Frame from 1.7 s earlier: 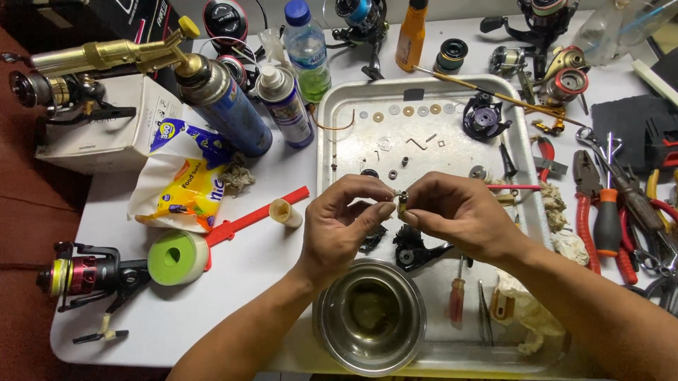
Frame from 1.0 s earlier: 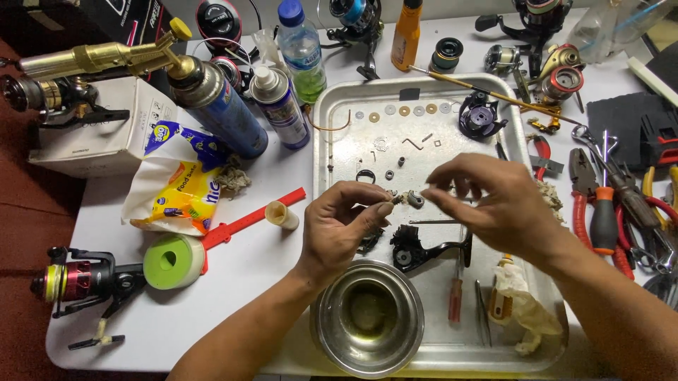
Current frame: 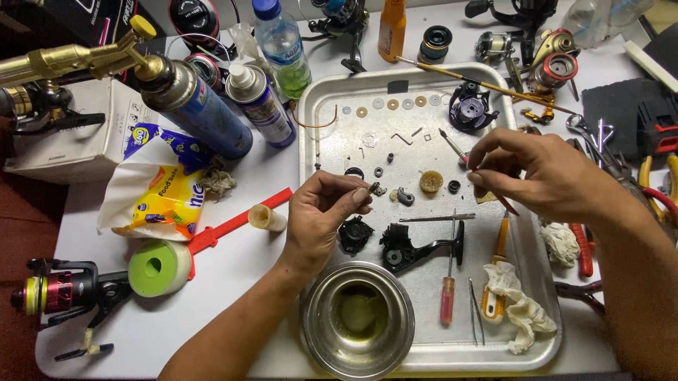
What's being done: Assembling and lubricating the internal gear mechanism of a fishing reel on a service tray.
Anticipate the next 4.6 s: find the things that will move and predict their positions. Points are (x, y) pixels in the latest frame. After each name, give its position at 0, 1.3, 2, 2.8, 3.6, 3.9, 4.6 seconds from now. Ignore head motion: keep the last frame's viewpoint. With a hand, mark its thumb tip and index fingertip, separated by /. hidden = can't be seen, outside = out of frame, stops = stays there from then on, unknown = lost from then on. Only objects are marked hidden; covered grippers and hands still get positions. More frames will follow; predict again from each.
small brass pinion gear: (375, 189) (377, 190) (393, 216) (388, 224) (387, 221) (386, 220) (377, 219)
red-handled grease brush: (477, 174) (470, 154) (479, 184) (482, 183) (478, 231) (483, 227) (485, 209)
left hand: (363, 195)/(356, 189) (366, 195)/(359, 189) (380, 216)/(373, 208) (379, 221)/(370, 211) (379, 214)/(373, 207) (373, 211)/(366, 204) (363, 208)/(353, 202)
right hand: (474, 183)/(472, 175) (457, 168)/(452, 157) (471, 196)/(455, 188) (472, 195)/(455, 192) (455, 231)/(443, 229) (462, 230)/(449, 221) (473, 220)/(448, 212)

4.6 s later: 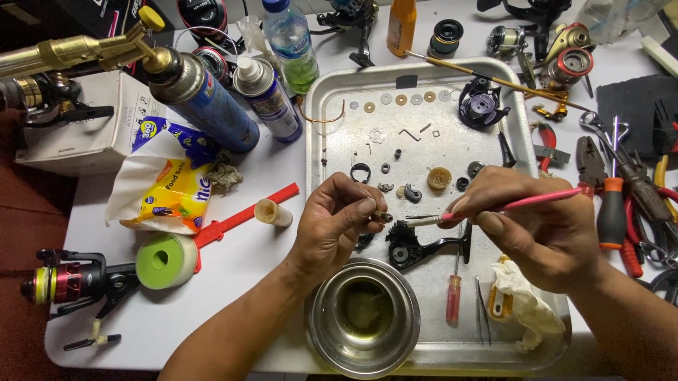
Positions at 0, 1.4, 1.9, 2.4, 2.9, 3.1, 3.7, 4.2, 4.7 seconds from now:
small brass pinion gear: (382, 217) (377, 190) (390, 209) (388, 205) (383, 194) (382, 194) (400, 195) (397, 206) (425, 196)
red-handled grease brush: (496, 207) (476, 169) (481, 182) (475, 193) (497, 198) stops
left hand: (369, 205)/(359, 200) (357, 186)/(348, 182) (374, 203)/(369, 195) (371, 199)/(363, 192) (365, 190)/(359, 187) (363, 190)/(355, 186) (373, 198)/(380, 188) (381, 209)/(383, 198) (359, 193)/(358, 185)
right hand: (482, 219)/(456, 210) (531, 191)/(459, 157) (494, 197)/(486, 177) (471, 201)/(483, 191) (389, 215)/(381, 195) (376, 205)/(369, 190) (411, 209)/(409, 199) (409, 220)/(402, 209) (436, 211)/(434, 200)

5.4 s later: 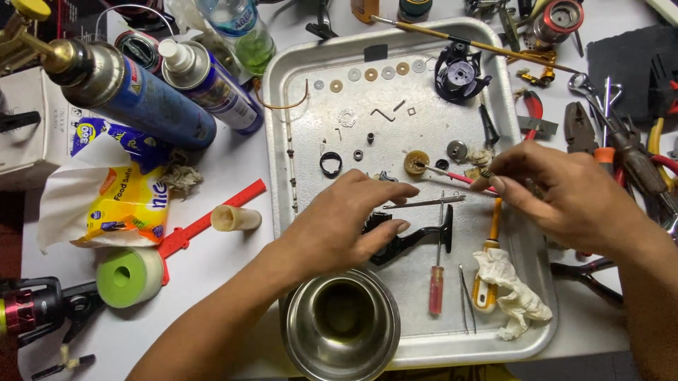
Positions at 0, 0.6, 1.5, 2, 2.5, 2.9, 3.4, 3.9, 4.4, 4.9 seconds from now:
small brass pinion gear: (486, 171) (490, 170) (530, 148) (502, 169) (486, 203) (491, 204) (465, 196) (372, 199) (319, 196) (312, 186)
left hand: (406, 229)/(417, 193) (441, 206)/(446, 190) (456, 186)/(442, 195) (464, 193)/(466, 184) (472, 205)/(477, 196) (484, 207)/(487, 198) (419, 222)/(418, 191) (370, 226)/(370, 206) (320, 214)/(319, 200) (311, 205)/(311, 192)
right hand: (501, 191)/(494, 174) (501, 191)/(499, 174) (539, 163)/(538, 152) (511, 186)/(510, 171) (497, 220)/(485, 209) (499, 220)/(487, 209) (472, 208)/(462, 199) (373, 212)/(366, 199) (453, 146)/(457, 136) (440, 202)/(438, 187)

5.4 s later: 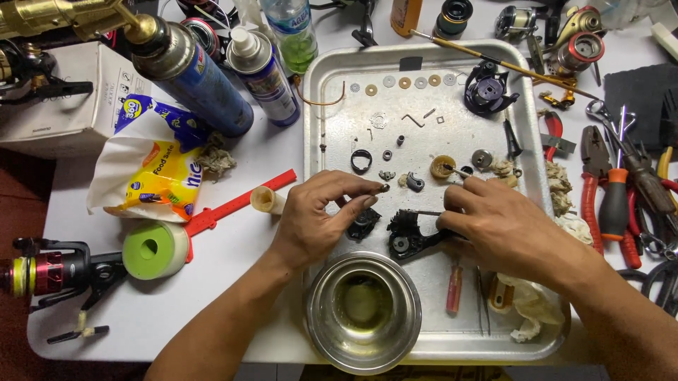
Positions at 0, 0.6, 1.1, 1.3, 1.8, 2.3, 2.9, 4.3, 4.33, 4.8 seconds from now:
small brass pinion gear: (381, 188) (387, 201) (387, 198) (388, 198) (381, 191) (372, 180) (397, 216) (394, 216) stops
black reel body housing: (409, 239) (417, 220) (434, 250) (469, 216) (449, 171) (415, 229) (469, 241) (433, 223) stops
left hand: (371, 201)/(377, 187) (376, 210)/(378, 197) (372, 206)/(378, 193) (376, 208)/(384, 197) (368, 206)/(373, 195) (361, 195)/(367, 184) (383, 217)/(387, 207) (388, 219)/(392, 211) (390, 220)/(393, 211) (390, 225)/(397, 211)
right hand: (451, 249)/(449, 226) (472, 200)/(456, 197) (481, 221)/(458, 206) (483, 243)/(461, 231) (467, 222)/(444, 217) (457, 199)/(439, 187) (471, 183)/(469, 181) (417, 183)/(414, 180) stops

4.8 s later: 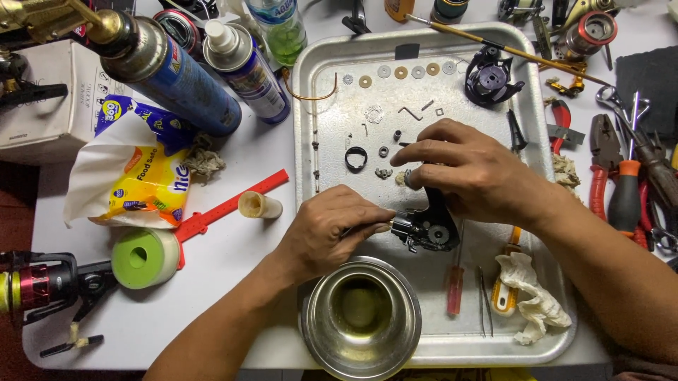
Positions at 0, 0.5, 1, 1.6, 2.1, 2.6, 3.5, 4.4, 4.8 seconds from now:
left hand: (387, 229)/(394, 214) (387, 228)/(386, 224) (385, 225)/(385, 223) (380, 227)/(381, 222) (385, 227)/(383, 227) (385, 226)/(383, 224) (375, 226)/(382, 215) (379, 216)/(381, 213) (379, 222)/(381, 207)
right hand: (414, 189)/(411, 181) (411, 184)/(413, 182) (408, 187)/(410, 184) (408, 190)/(410, 183) (411, 181)/(413, 184) (406, 190)/(410, 183) (408, 183)/(412, 183) (410, 177)/(414, 182) (410, 175)/(413, 182)

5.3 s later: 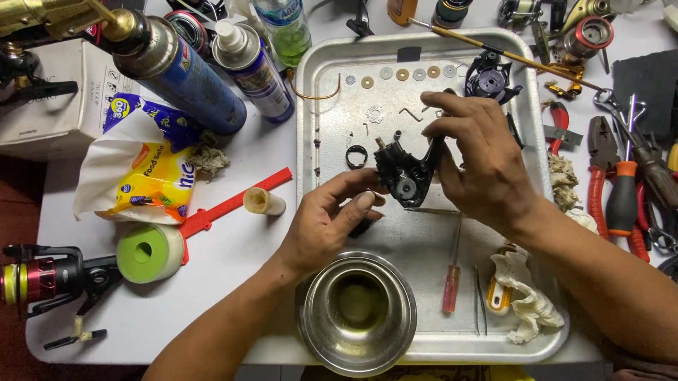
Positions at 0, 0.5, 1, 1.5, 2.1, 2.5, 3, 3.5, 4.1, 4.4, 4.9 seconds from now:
small brass pinion gear: (380, 143) (345, 160) (327, 169) (363, 206) (393, 234) (397, 240) (396, 241) (390, 245) (353, 193) (329, 172) (375, 213)
black reel body housing: (405, 178) (357, 188) (336, 172) (361, 200) (382, 228) (384, 233) (384, 233) (381, 236) (355, 190) (336, 175) (367, 210)
left hand: (369, 199)/(381, 174) (350, 182)/(364, 150) (348, 188)/(337, 154) (378, 219)/(368, 188) (384, 244)/(400, 212) (392, 249)/(407, 222) (391, 250)/(406, 223) (395, 254)/(404, 229) (367, 207)/(361, 174) (349, 189)/(338, 154) (378, 226)/(382, 190)
right hand: (443, 144)/(433, 130) (406, 183)/(396, 148) (492, 144)/(496, 114) (517, 153)/(516, 136) (428, 290)/(418, 239) (428, 295)/(414, 246) (430, 300)/(412, 247) (474, 252)/(510, 173) (539, 151)/(554, 122) (526, 141)/(533, 119) (405, 145)/(407, 130)

